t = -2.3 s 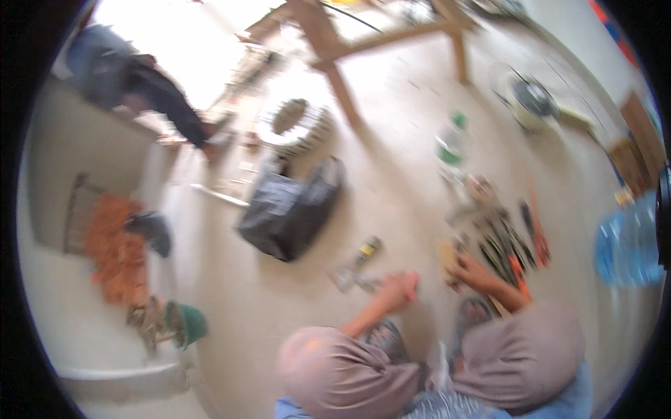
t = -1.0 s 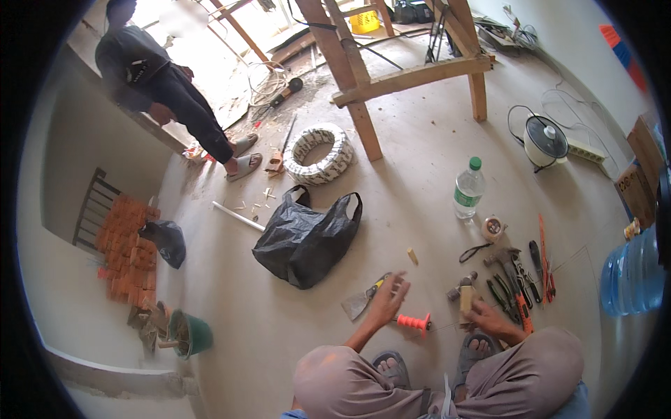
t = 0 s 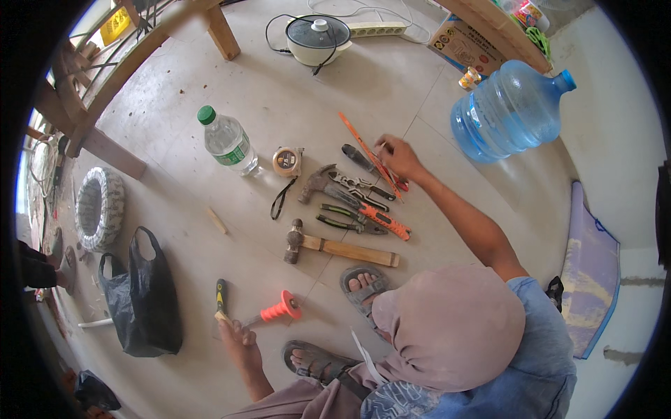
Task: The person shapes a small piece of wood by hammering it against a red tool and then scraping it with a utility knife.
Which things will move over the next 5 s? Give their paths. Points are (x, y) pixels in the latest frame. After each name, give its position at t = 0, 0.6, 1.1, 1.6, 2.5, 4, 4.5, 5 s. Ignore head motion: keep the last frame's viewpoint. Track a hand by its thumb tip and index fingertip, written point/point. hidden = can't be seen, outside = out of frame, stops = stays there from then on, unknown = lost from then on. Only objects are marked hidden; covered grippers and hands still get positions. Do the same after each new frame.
small flat wooden block: (224, 323) (230, 331) (244, 323) (251, 324) (272, 311) (273, 308) (270, 312) (266, 315)
red utility knife: (394, 176) (394, 176) (394, 176) (394, 176) (331, 229) (295, 308) (289, 308) (283, 306)
thin metal needle file: hidden hidden (383, 155) (407, 154) (404, 162) stops
left hand: (220, 325)/(225, 315) (227, 327)/(231, 315) (245, 324)/(254, 320) (241, 319)/(255, 316) (276, 306)/(270, 305) (276, 298)/(282, 287) (277, 303)/(278, 290) (279, 307)/(279, 288)
right hand: (376, 153)/(377, 150) (381, 149)/(379, 143) (382, 154)/(388, 152) (401, 145)/(403, 137) (340, 226)/(335, 218) (315, 308)/(312, 301) (313, 307)/(309, 300) (312, 309)/(316, 311)

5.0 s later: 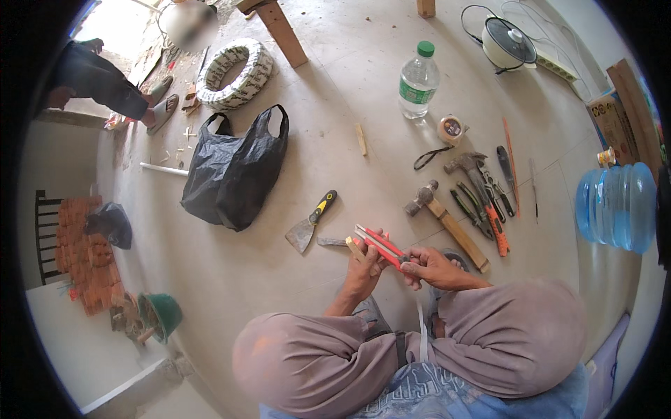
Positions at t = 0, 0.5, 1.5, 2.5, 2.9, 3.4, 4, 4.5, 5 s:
small flat wooden block: (354, 247) (376, 235) (375, 244) (365, 246) (377, 259) (368, 252) (374, 251) (377, 263) (370, 248)
red utility knife: (382, 247) (396, 248) (399, 260) (390, 261) (393, 252) (421, 229) (395, 244) (436, 181) (397, 243)
left hand: (374, 247)/(379, 231) (388, 236)/(394, 232) (388, 245)/(393, 238) (379, 245)/(380, 239) (395, 257)/(393, 252) (372, 253)/(380, 246) (377, 259)/(387, 259) (375, 277)/(385, 278) (374, 262)/(384, 256)
right hand: (402, 264)/(401, 269) (404, 254)/(410, 250) (402, 256)/(409, 259) (392, 264)/(392, 262) (397, 265)/(392, 263) (417, 238)/(415, 227) (396, 256)/(412, 238) (429, 185)/(426, 172) (393, 251)/(413, 241)

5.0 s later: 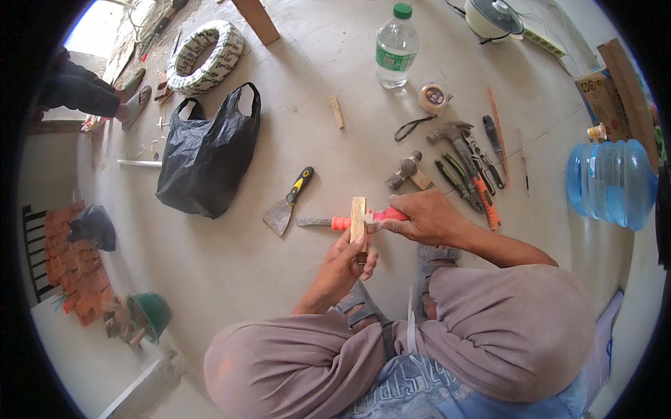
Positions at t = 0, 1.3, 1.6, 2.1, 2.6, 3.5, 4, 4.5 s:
small flat wooden block: (359, 222) (352, 237) (351, 224) (373, 232) (370, 235) (358, 228) stops
red utility knife: (388, 216) (458, 126) (400, 198) (391, 189) (383, 205) (381, 229) (393, 230) (386, 216)
left hand: (364, 237)/(374, 231) (346, 240)/(361, 253) (342, 223)/(353, 247) (378, 245)/(388, 246) (380, 254)/(381, 248) (362, 247)/(371, 245) (367, 252)/(374, 253) (367, 247)/(370, 254)
right hand: (384, 225)/(405, 213) (443, 137)/(452, 143) (385, 205)/(388, 192) (389, 195)/(397, 195) (387, 215)/(395, 202) (382, 242)/(392, 223) (394, 241)/(412, 225) (392, 206)/(406, 198)

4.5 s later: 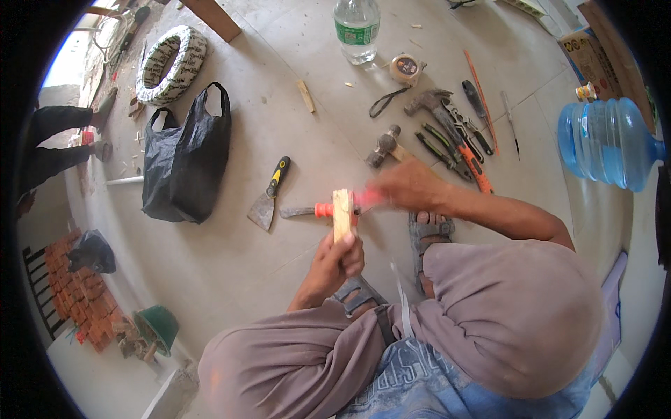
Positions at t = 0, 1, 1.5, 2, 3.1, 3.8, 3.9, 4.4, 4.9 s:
small flat wooden block: (342, 217) (346, 216) (350, 228) (356, 236) (343, 230) (349, 219) (351, 219) (350, 241) (363, 242)
red utility knife: (369, 197) (377, 196) (376, 222) (386, 155) (397, 151) (367, 223) (368, 215) (478, 94) (378, 168)
left hand: (350, 233)/(355, 240) (353, 239)/(364, 245) (355, 245)/(363, 248) (354, 247)/(360, 250) (351, 245)/(357, 248) (359, 236)/(360, 239) (359, 236)/(361, 239) (359, 268)/(360, 273) (371, 264)/(371, 264)
right hand: (373, 187)/(388, 176) (376, 197)/(389, 184) (379, 231)/(398, 211) (394, 156)/(406, 150) (409, 159)/(406, 144) (369, 236)/(386, 215) (370, 230)/(388, 209) (461, 101)/(450, 93) (383, 180)/(383, 169)

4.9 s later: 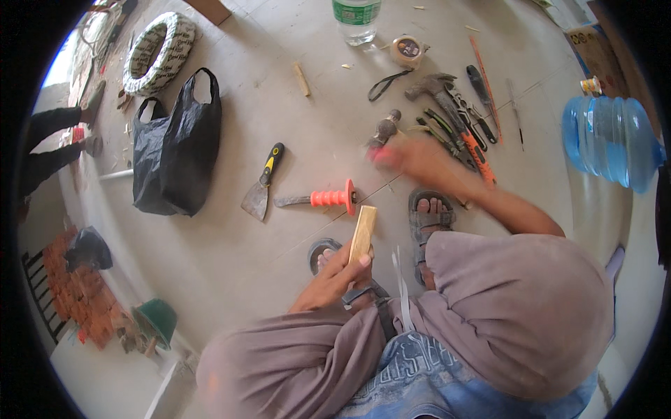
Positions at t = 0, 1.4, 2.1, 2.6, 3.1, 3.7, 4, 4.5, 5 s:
small flat wooden block: (363, 234) (316, 214) (308, 215) (310, 214) (325, 211) (343, 210) (348, 211) (351, 212) (352, 216)
red utility knife: (379, 155) (394, 181) (392, 192) (395, 186) (401, 179) (366, 211) (366, 199) (380, 184) (377, 212)
left hand: (372, 257)/(371, 257) (307, 219)/(328, 202) (297, 211)/(320, 202) (298, 210)/(323, 203) (319, 211)/(339, 198) (354, 223)/(360, 219) (357, 225)/(363, 223) (360, 236)/(365, 231) (361, 234)/(365, 231)
right hand: (384, 168)/(383, 155) (408, 200)/(407, 183) (411, 202)/(397, 184) (413, 197)/(393, 186) (411, 195)/(397, 179) (367, 223)/(382, 206) (367, 212)/(384, 191) (377, 194)/(394, 175) (374, 220)/(395, 205)

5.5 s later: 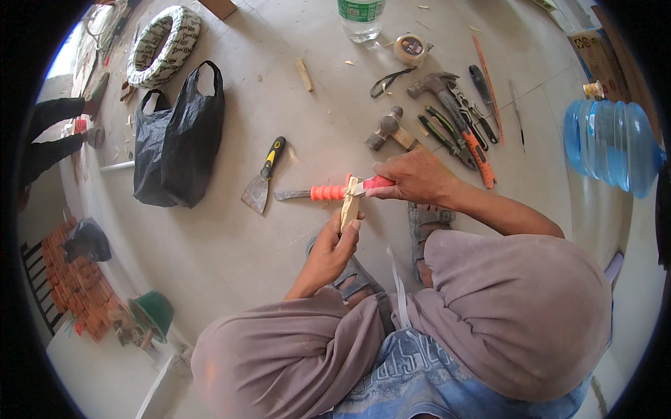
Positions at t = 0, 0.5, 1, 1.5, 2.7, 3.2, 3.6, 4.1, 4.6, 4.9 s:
small flat wooden block: (350, 205) (339, 213) (345, 203) (344, 212) (351, 184) (350, 173) (375, 147) hidden (192, 148) (285, 172)
red utility knife: (375, 183) (410, 135) (372, 171) (366, 214) (377, 143) (379, 138) (411, 109) (364, 98) (366, 126) (377, 141)
left hand: (360, 223)/(366, 219) (346, 230)/(356, 226) (353, 225)/(359, 222) (350, 227)/(361, 227) (343, 178)/(357, 181) (354, 181)/(355, 176) (386, 169)/(393, 172) unknown
right hand: (374, 200)/(392, 179) (405, 140)/(416, 135) (378, 166)/(378, 157) (367, 219)/(384, 205) (360, 173)/(358, 170) (358, 164)/(360, 164) (389, 141)/(392, 141) (351, 119)/(345, 105) (363, 139)/(366, 133) (380, 143)/(390, 153)

